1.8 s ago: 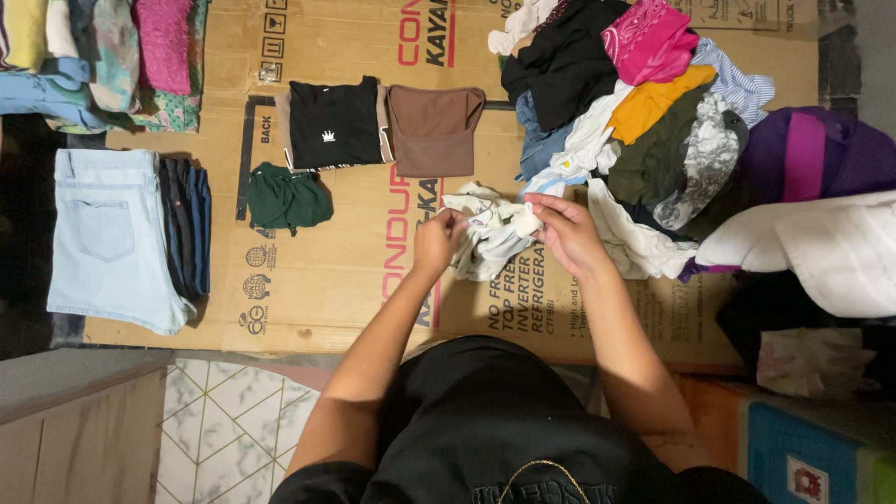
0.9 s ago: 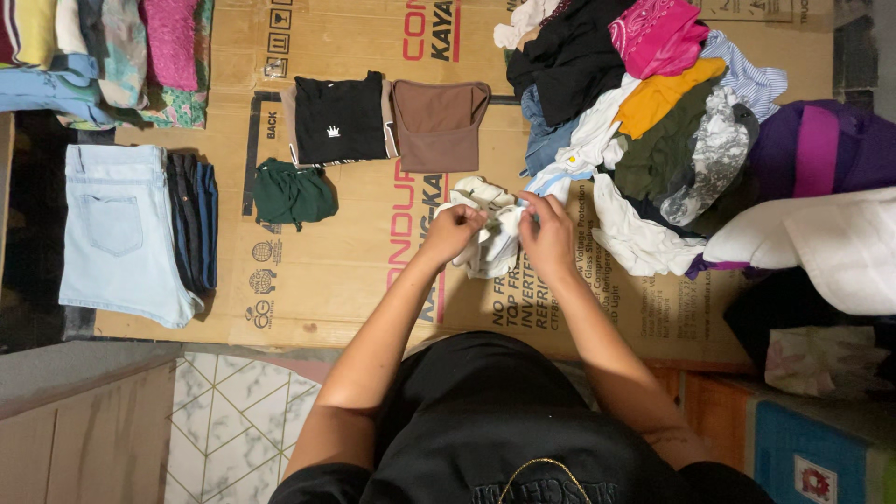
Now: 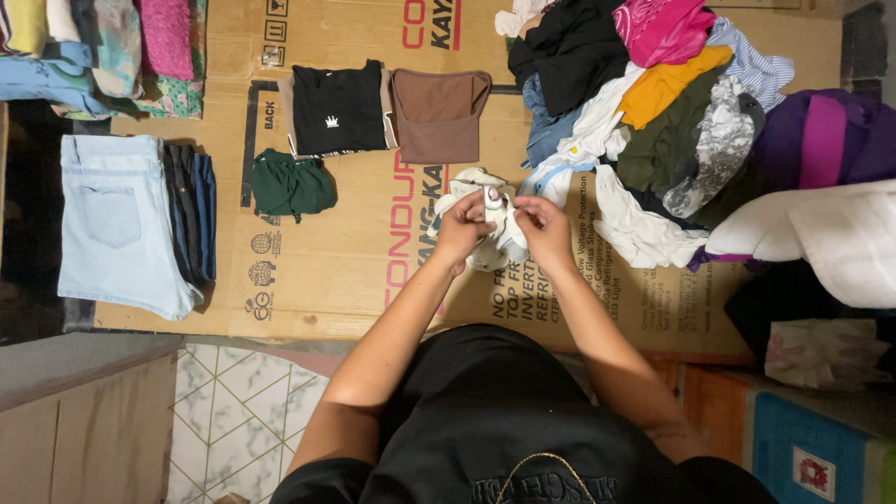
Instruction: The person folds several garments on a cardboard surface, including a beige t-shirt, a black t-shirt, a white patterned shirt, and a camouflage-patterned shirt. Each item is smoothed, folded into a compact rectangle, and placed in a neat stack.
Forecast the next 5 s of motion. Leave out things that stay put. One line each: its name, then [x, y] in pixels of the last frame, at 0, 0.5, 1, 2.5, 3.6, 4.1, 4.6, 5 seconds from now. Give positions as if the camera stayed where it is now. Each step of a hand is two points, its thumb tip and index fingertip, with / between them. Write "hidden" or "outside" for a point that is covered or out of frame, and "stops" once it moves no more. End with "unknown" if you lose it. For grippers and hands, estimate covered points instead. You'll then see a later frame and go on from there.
cream avocado-print shirt: [490, 218] [485, 213] [487, 215] [493, 230] [484, 178] [477, 190] [486, 208] [477, 205]
left hand: [494, 226]/[492, 192] [498, 233]/[478, 189] [485, 225]/[484, 194] [482, 213]/[490, 188] [492, 171]/[495, 148] [436, 141]/[439, 128] [460, 170]/[489, 195] [488, 166]/[497, 162]
right hand: [514, 214]/[515, 202] [504, 225]/[506, 212] [508, 218]/[517, 207] [522, 242]/[520, 250] [541, 209]/[543, 192] [533, 158]/[529, 150] [532, 151]/[528, 157] [524, 178]/[534, 164]

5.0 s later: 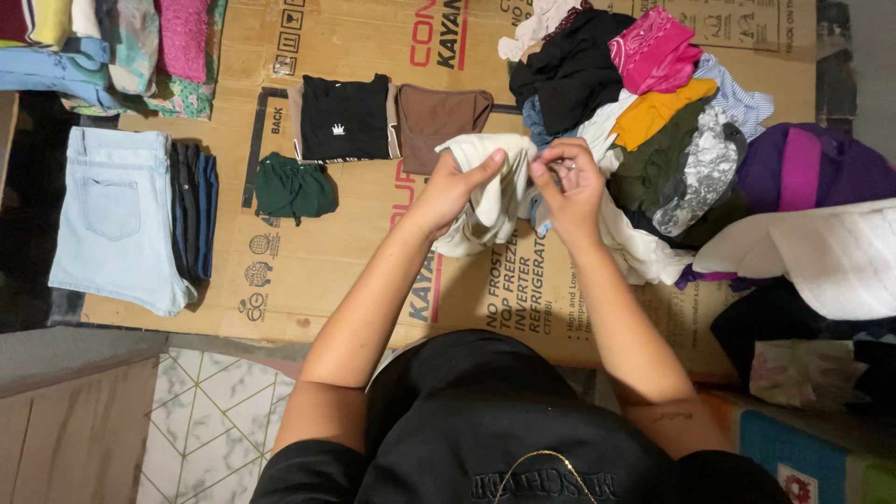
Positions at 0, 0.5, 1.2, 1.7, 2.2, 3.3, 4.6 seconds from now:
cream avocado-print shirt: [487, 193] [480, 193] [567, 196] [576, 191] [572, 169] [513, 207] [626, 122]
left hand: [500, 155]/[508, 153] [487, 151]/[498, 145] [468, 158]/[493, 108] [471, 141]/[463, 124] [482, 180]/[477, 160] [441, 119]/[452, 123] [417, 50]/[406, 36]
right hand: [532, 171]/[542, 158] [515, 147]/[515, 132] [634, 139]/[646, 143] [781, 96]/[775, 83] [772, 85]/[768, 75] [629, 162]/[623, 174] [768, 156]/[773, 131]

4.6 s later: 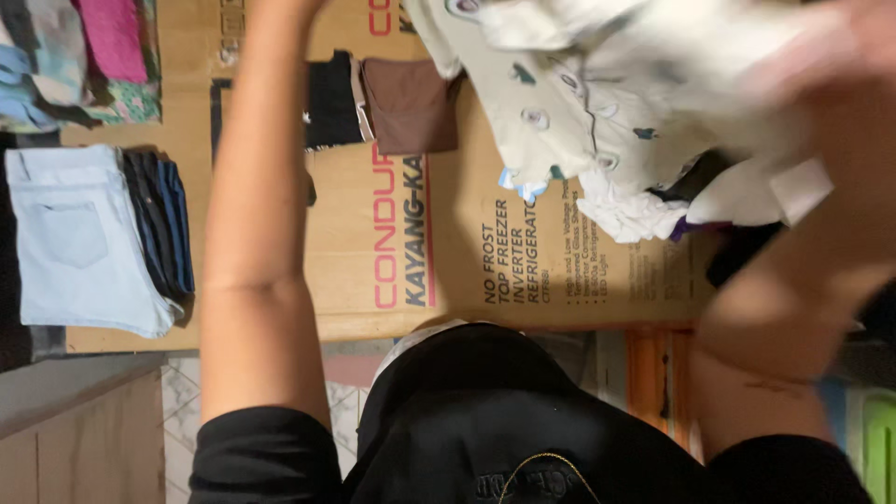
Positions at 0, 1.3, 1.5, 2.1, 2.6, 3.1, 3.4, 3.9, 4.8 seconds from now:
cream avocado-print shirt: [609, 91] [462, 188] [455, 194] [454, 205] [454, 211] [446, 181] [443, 188] [448, 185] [440, 192]
left hand: [359, 20]/[343, 5] [418, 296]/[424, 280] [411, 315]/[413, 300] [399, 325]/[403, 319] [390, 341]/[399, 340] [354, 216]/[352, 217] [342, 239]/[345, 232] [359, 256]/[356, 242] [364, 234]/[353, 229]
right hand: [782, 132]/[788, 97] [553, 245]/[551, 237] [550, 266]/[551, 265] [566, 270]/[575, 273] [585, 290]/[599, 281] [573, 234]/[579, 229] [574, 229]/[587, 219] [542, 237]/[549, 213] [557, 235]/[570, 220]

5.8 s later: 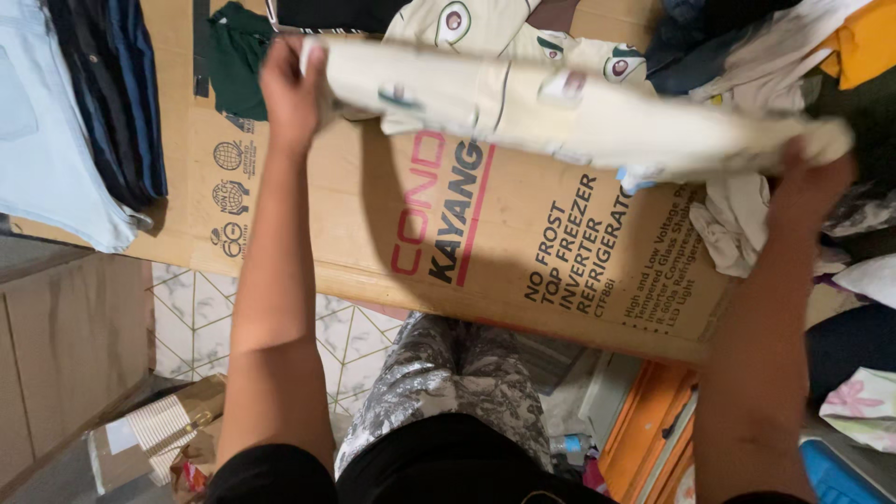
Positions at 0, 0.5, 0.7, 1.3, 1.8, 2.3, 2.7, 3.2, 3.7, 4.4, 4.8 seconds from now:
cream avocado-print shirt: [532, 101] [543, 104] [515, 136] [502, 159] [485, 152] [492, 155] [488, 148] [482, 156] [497, 149] [504, 159] [509, 150]
left hand: [318, 46]/[313, 48] [309, 92]/[275, 59] [337, 189]/[320, 174] [384, 226]/[384, 205] [391, 222]/[373, 192] [367, 190]/[356, 185] [356, 128]/[348, 106] [352, 173]/[386, 182] [387, 192]/[368, 178] [471, 89]/[475, 57] [476, 50]/[466, 8]
right hand: [799, 142]/[796, 146] [776, 166]/[791, 160] [660, 239]/[682, 231] [639, 238]/[654, 229] [613, 206]/[626, 197] [495, 117]/[495, 103] [424, 136]/[428, 104] [422, 173]/[406, 148] [477, 210]/[484, 206] [623, 122]/[638, 94] [628, 134]/[645, 104]

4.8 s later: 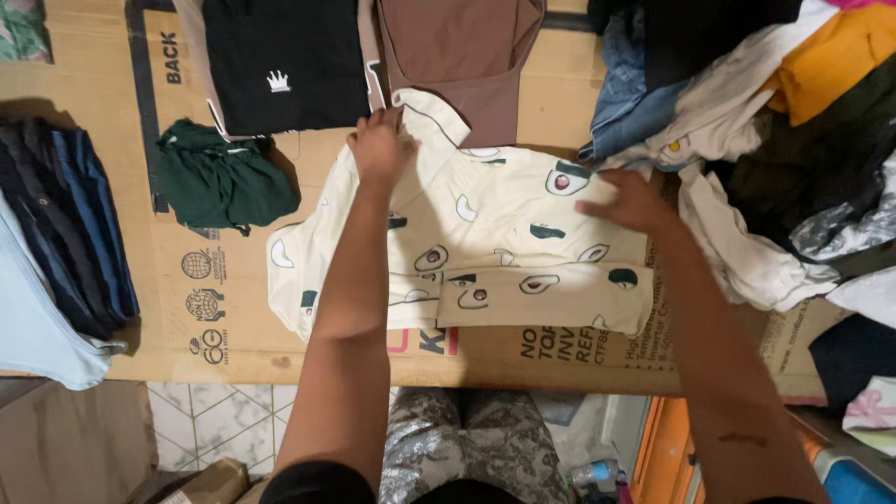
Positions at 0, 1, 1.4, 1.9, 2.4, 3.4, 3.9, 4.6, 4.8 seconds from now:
cream avocado-print shirt: [462, 238] [466, 268] [469, 268] [470, 247] [473, 255] [452, 262] [466, 265] [474, 264] [473, 261]
left hand: [415, 146]/[398, 110] [337, 308]/[349, 301] [367, 212]/[357, 186] [358, 262]/[371, 235] [370, 286]/[371, 275] [383, 265]/[368, 230] [513, 256]/[511, 232] [555, 275]/[557, 253] [583, 285]/[587, 264]
right hand: [576, 212]/[589, 178] [643, 290]/[631, 273] [642, 220]/[665, 218] [560, 242]/[563, 231] [427, 281]/[422, 273] [612, 247]/[656, 243] [656, 230]/[685, 210] [626, 256]/[666, 252] [615, 255]/[638, 250]

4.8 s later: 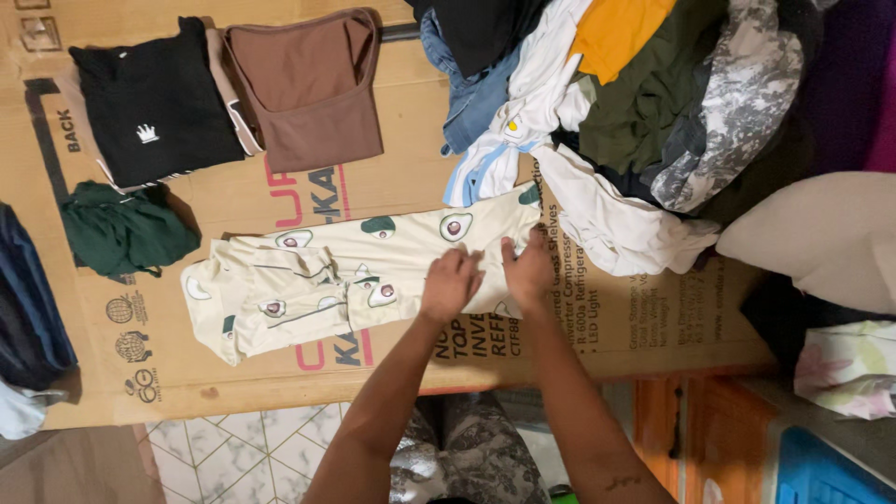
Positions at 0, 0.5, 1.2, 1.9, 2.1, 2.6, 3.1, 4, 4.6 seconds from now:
cream avocado-print shirt: [371, 273] [365, 279] [365, 273] [321, 285] [325, 281] [326, 285] [313, 295] [309, 292] [316, 286]
left hand: [479, 274]/[477, 254] [509, 247]/[505, 237] [464, 266]/[472, 250] [334, 253]/[368, 246] [378, 260]/[364, 251] [415, 227]/[392, 199] [368, 269]/[373, 257] [361, 249]/[344, 233] [383, 303]/[351, 283]
right hand: [501, 240]/[528, 231] [514, 284]/[514, 263] [508, 246]/[534, 237] [375, 297]/[383, 251] [452, 263]/[459, 241] [460, 280]/[475, 259] [396, 321]/[397, 281] [425, 266]/[425, 240] [407, 274]/[397, 258]

